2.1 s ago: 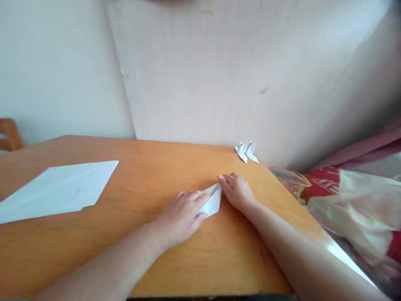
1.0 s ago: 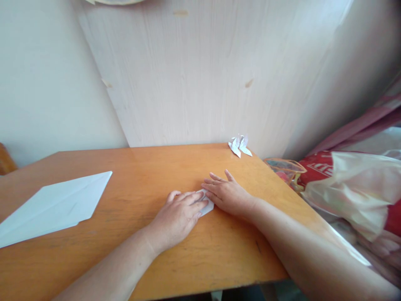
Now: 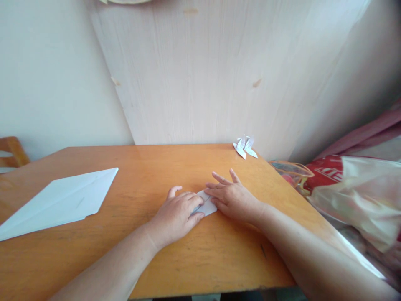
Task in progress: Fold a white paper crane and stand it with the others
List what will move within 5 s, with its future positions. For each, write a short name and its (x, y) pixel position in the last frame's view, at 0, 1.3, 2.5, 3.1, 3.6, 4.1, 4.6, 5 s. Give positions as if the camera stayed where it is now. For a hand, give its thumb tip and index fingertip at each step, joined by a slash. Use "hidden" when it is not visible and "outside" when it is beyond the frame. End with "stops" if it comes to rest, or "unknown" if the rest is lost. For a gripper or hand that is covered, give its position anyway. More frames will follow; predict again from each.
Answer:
partly folded white paper crane: (206, 204) (201, 205) (206, 208) (204, 208) (203, 210) stops
left hand: (203, 214)/(204, 210) (196, 216)/(200, 214) (195, 206)/(210, 203) (193, 207)/(210, 208) (198, 211)/(208, 209) stops
right hand: (215, 199)/(204, 195) (213, 204)/(204, 200) (221, 194)/(220, 199) (219, 206)/(217, 215) (213, 209)/(223, 222) (216, 217)/(228, 228) (216, 209)/(219, 208) (223, 217)/(218, 210)

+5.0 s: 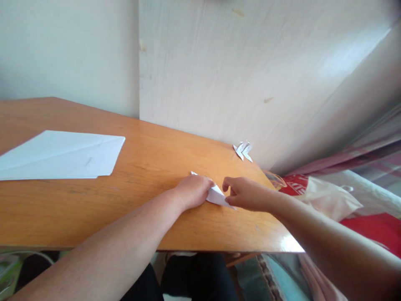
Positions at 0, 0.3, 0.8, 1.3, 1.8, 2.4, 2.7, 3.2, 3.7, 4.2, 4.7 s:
left hand: (209, 191)/(213, 194) (207, 191)/(217, 195) (209, 194)/(218, 197) (207, 192)/(222, 177) (206, 192)/(214, 160) (209, 182)/(210, 169) (226, 195)/(231, 190) (220, 207)/(222, 204) (222, 214)/(223, 207) (217, 191)/(220, 195) (218, 187)/(218, 190)
right hand: (231, 200)/(226, 194) (232, 201)/(229, 197) (235, 201)/(229, 201) (226, 182)/(220, 181) (207, 178)/(202, 179) (216, 173)/(219, 177) (222, 174)/(223, 178) (221, 174)/(222, 177) (223, 170)/(221, 173) (212, 181)/(212, 180) (212, 178)/(211, 179)

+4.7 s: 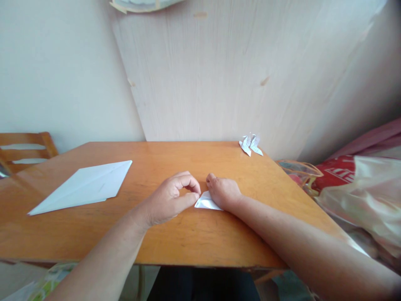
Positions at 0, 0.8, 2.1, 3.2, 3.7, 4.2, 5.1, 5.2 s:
left hand: (197, 196)/(198, 199) (194, 205)/(201, 204) (191, 214)/(194, 219) (187, 221)/(189, 222) (188, 214)/(190, 217) (185, 216)/(188, 211) (195, 208)/(193, 205) (199, 209)/(194, 201)

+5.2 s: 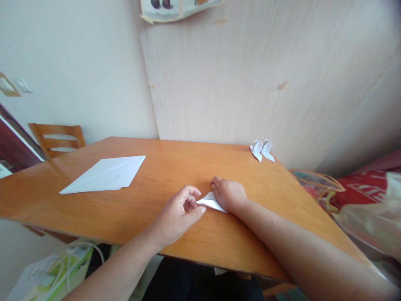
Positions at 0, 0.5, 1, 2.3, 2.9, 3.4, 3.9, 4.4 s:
partly folded white paper crane: (212, 201) (213, 202) (212, 203) (208, 207) stops
left hand: (204, 207)/(200, 199) (205, 199)/(200, 190) (202, 203)/(198, 192) (187, 212)/(195, 217) (193, 209)/(204, 209) (204, 200)/(201, 201) (203, 206)/(199, 203) (201, 203)/(207, 204)
right hand: (214, 184)/(216, 188) (214, 184)/(215, 186) (214, 185)/(215, 186) (205, 194)/(215, 191) (205, 194)/(214, 190) (207, 192)/(212, 188) (208, 193)/(212, 185) (212, 189)/(212, 183)

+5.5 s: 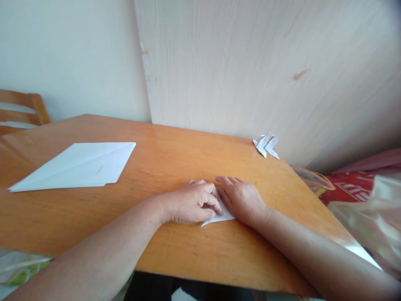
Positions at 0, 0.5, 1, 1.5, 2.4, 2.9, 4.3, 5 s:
left hand: (213, 214)/(223, 218) (216, 216)/(221, 219) (210, 214)/(215, 214) (208, 216)/(209, 218) (209, 207)/(207, 210) (209, 203)/(212, 202) (217, 208)/(216, 210) (217, 208)/(227, 214)
right hand: (221, 188)/(219, 186) (223, 192)/(224, 193) (224, 195)/(224, 198) (219, 199)/(221, 202) (217, 198)/(220, 201) (216, 198)/(220, 199) (233, 200)/(233, 197) (236, 218)/(225, 210)

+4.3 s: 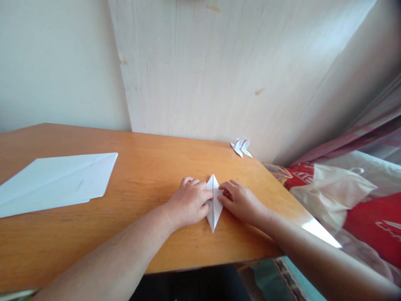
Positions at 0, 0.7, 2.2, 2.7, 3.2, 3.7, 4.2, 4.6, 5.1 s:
left hand: (209, 205)/(208, 207) (209, 205)/(218, 209) (212, 218)/(219, 209) (213, 221)/(219, 210) (213, 225)/(218, 211) (213, 226)/(218, 210) (213, 225)/(218, 211) (213, 224)/(218, 211) (213, 219)/(218, 210)
right hand: (221, 196)/(220, 194) (226, 210)/(216, 206) (227, 229)/(217, 213) (228, 232)/(216, 218) (228, 233)/(216, 221) (228, 233)/(216, 221) (226, 235)/(215, 223) stops

